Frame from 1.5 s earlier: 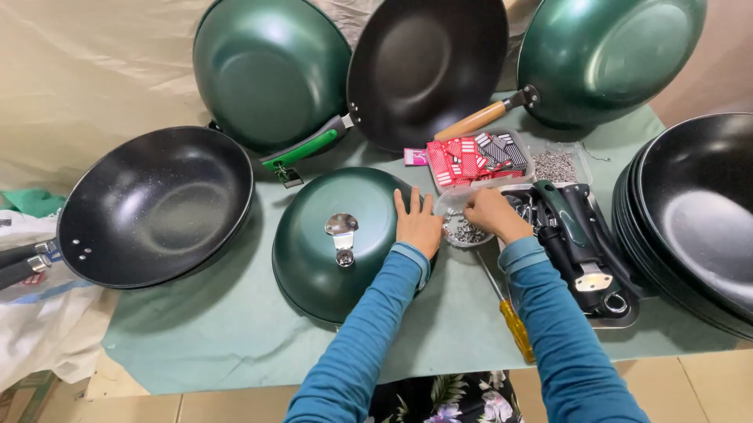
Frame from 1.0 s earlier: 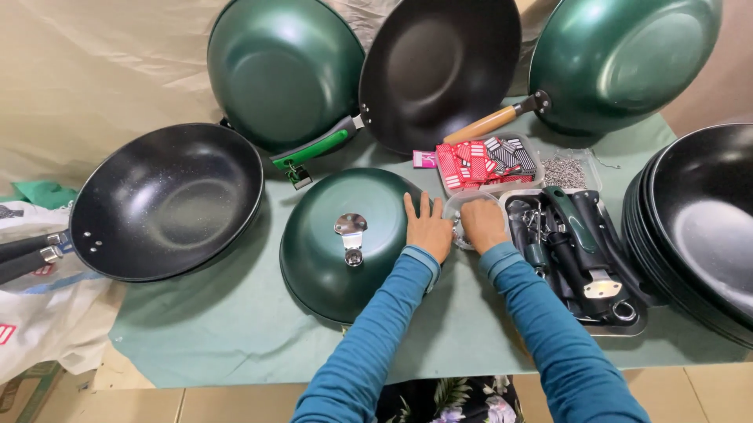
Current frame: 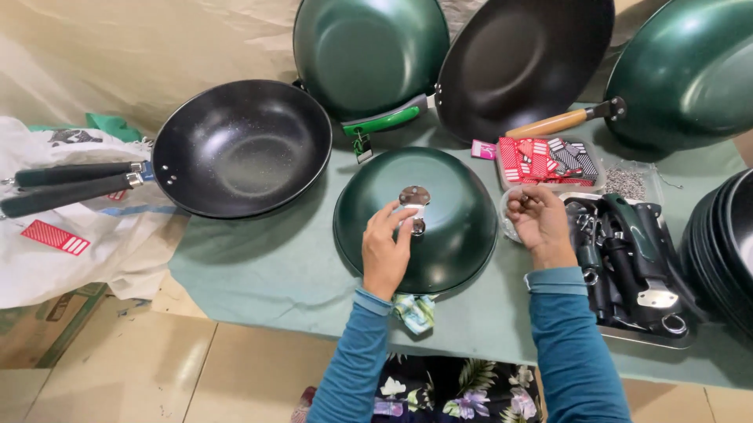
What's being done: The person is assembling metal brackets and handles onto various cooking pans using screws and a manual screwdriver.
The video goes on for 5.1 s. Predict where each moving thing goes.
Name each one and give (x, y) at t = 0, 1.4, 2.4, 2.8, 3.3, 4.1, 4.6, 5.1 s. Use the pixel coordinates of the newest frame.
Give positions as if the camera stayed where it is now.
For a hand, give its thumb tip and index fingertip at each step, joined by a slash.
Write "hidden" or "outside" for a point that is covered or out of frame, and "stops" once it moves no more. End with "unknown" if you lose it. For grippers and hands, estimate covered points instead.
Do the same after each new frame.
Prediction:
chrome handle bracket: (415, 208) (472, 249) (431, 302) stops
left hand: (409, 221)/(416, 210) (387, 278)/(380, 276) (402, 277)/(431, 290) (400, 275)/(434, 285) (419, 283)/(437, 287) (420, 282)/(437, 288) (419, 282)/(438, 283) (420, 278)/(429, 283)
right hand: (523, 189)/(529, 195) (476, 271)/(481, 259) (429, 342)/(432, 326) (423, 343)/(425, 328) (426, 340)/(426, 324) (424, 342)/(425, 323) (431, 341)/(429, 322) (516, 290)/(494, 280)

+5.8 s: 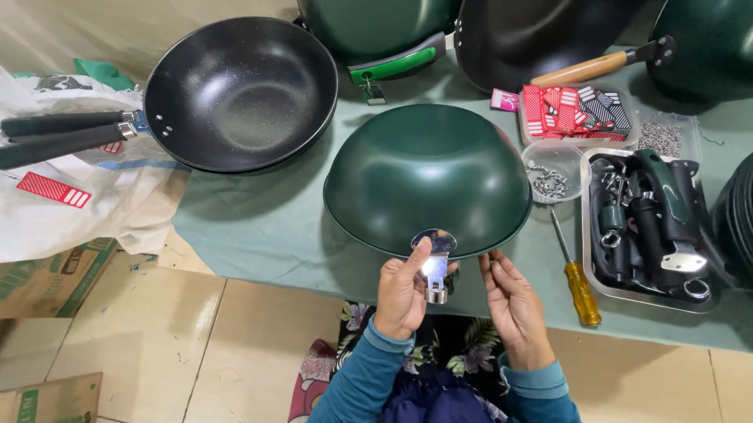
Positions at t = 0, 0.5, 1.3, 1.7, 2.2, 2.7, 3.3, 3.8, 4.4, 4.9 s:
right hand: (495, 270)/(496, 252) (477, 263)/(475, 255) (449, 239)/(440, 228) (446, 237)/(438, 226) (472, 309)/(463, 295) (484, 338)/(474, 322) (491, 344)/(479, 329) (492, 349)/(480, 333) (495, 353)/(483, 336) (454, 235)/(444, 225)

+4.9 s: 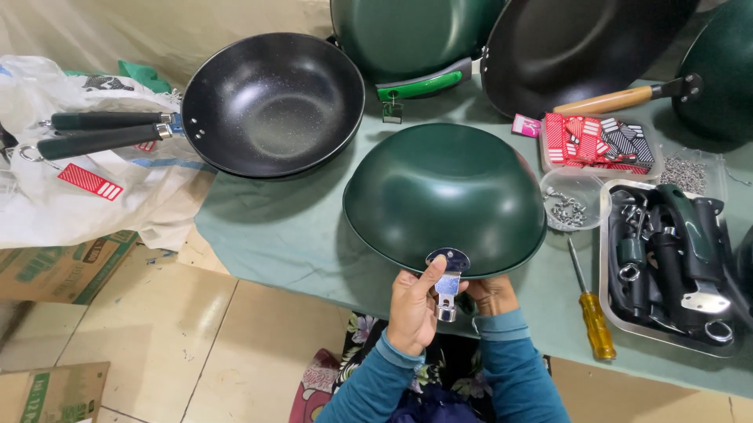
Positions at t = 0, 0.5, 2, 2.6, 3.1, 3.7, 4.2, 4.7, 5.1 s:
left hand: (442, 259)/(455, 265) (441, 262)/(453, 266) (443, 263)/(443, 264) (447, 255)/(445, 246) (450, 253)/(445, 246) (450, 256)/(446, 251) stops
right hand: (471, 256)/(461, 246) (475, 262)/(467, 253) (522, 282)/(523, 252) (575, 269)/(567, 264) (476, 256)/(461, 237) (462, 256)/(452, 247) stops

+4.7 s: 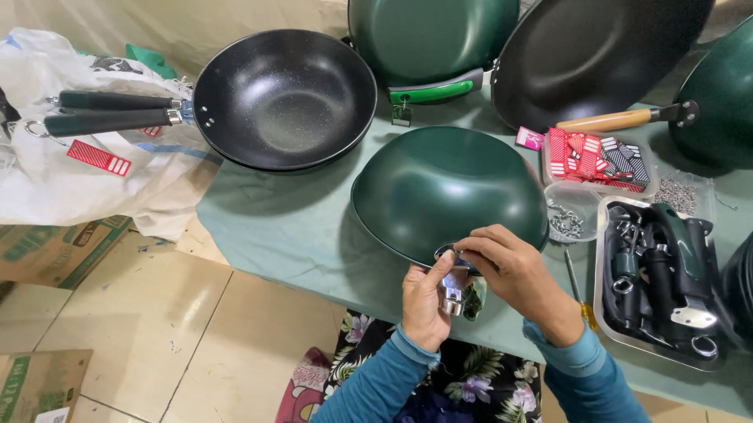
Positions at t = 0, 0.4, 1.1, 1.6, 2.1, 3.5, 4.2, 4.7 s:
right hand: (462, 249)/(457, 243) (464, 250)/(457, 244) (460, 252)/(468, 250) (463, 257)/(469, 258) (466, 250)/(457, 250) (496, 255)/(460, 251) (469, 254)/(468, 253) (461, 250)/(466, 248)

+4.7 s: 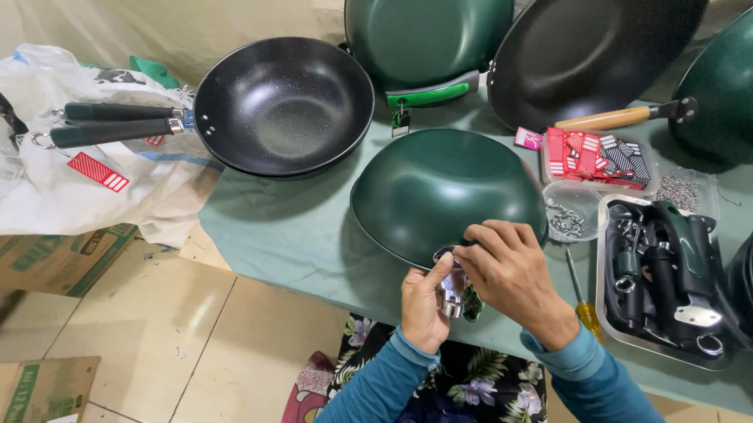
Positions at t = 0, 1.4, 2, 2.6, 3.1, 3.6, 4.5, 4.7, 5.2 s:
chrome handle bracket: (452, 282) (449, 286) (434, 290) (437, 284) stops
left hand: (452, 256)/(448, 251) (448, 261)/(444, 254) (432, 276)/(423, 273) (413, 272)/(405, 246) (542, 216)/(556, 211) (548, 210)/(550, 204) (547, 195)/(543, 192) stops
right hand: (457, 252)/(462, 250) (454, 257)/(459, 260) (441, 270)/(445, 272) (453, 269)/(455, 261) (585, 219)/(579, 218) (577, 210)/(575, 215) (551, 211)/(560, 215) (564, 202)/(568, 206) (588, 219)/(589, 218)

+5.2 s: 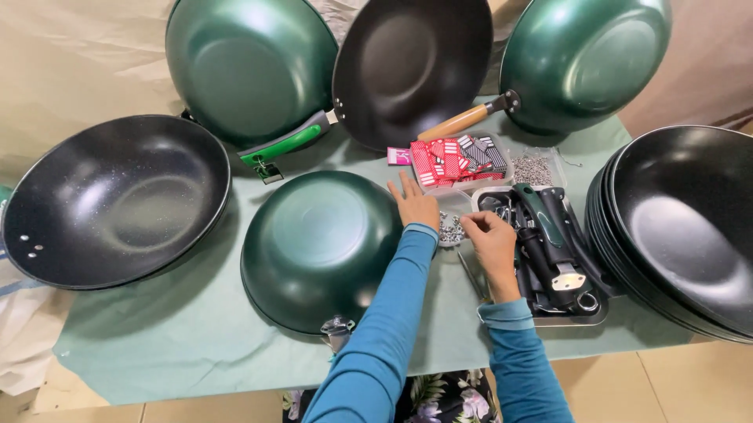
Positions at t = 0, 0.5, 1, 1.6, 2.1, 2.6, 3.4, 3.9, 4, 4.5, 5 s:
green wok without handle: (324, 251) (324, 251) (324, 251) (324, 251) (324, 251) (332, 260) (326, 279) (329, 275) (328, 277) (335, 278) (335, 277)
chrome handle bracket: (338, 331) (338, 331) (338, 331) (338, 331) (338, 331) (361, 341) (352, 365) (355, 360) (352, 363) (365, 362) (367, 361)
small screw and nut: (345, 318) (345, 318) (345, 318) (345, 318) (345, 318) (359, 311) (350, 329) (351, 327) (349, 328) (361, 328) (363, 327)
small silver screw: hidden (459, 225) (411, 270) (391, 303) (379, 326) hidden hidden (375, 325) (374, 327) (382, 327) (384, 325)
left hand: (430, 203)/(425, 200) (445, 220)/(438, 215) (411, 281)/(410, 274) (313, 337)/(317, 339) (328, 334)/(329, 337) (331, 336)/(330, 323) (342, 341)/(316, 321) (344, 340)/(324, 323) (340, 340)/(320, 323) (355, 337)/(357, 345) (354, 339)/(356, 346)
right hand: (461, 221)/(463, 220) (464, 232)/(462, 224) (415, 278)/(411, 268) (396, 310)/(390, 298) (383, 330)/(381, 316) (397, 332)/(395, 323) (374, 328)/(375, 300) (376, 332)/(377, 301) (376, 333)/(378, 304) (385, 331)/(386, 316) (393, 331)/(394, 311)

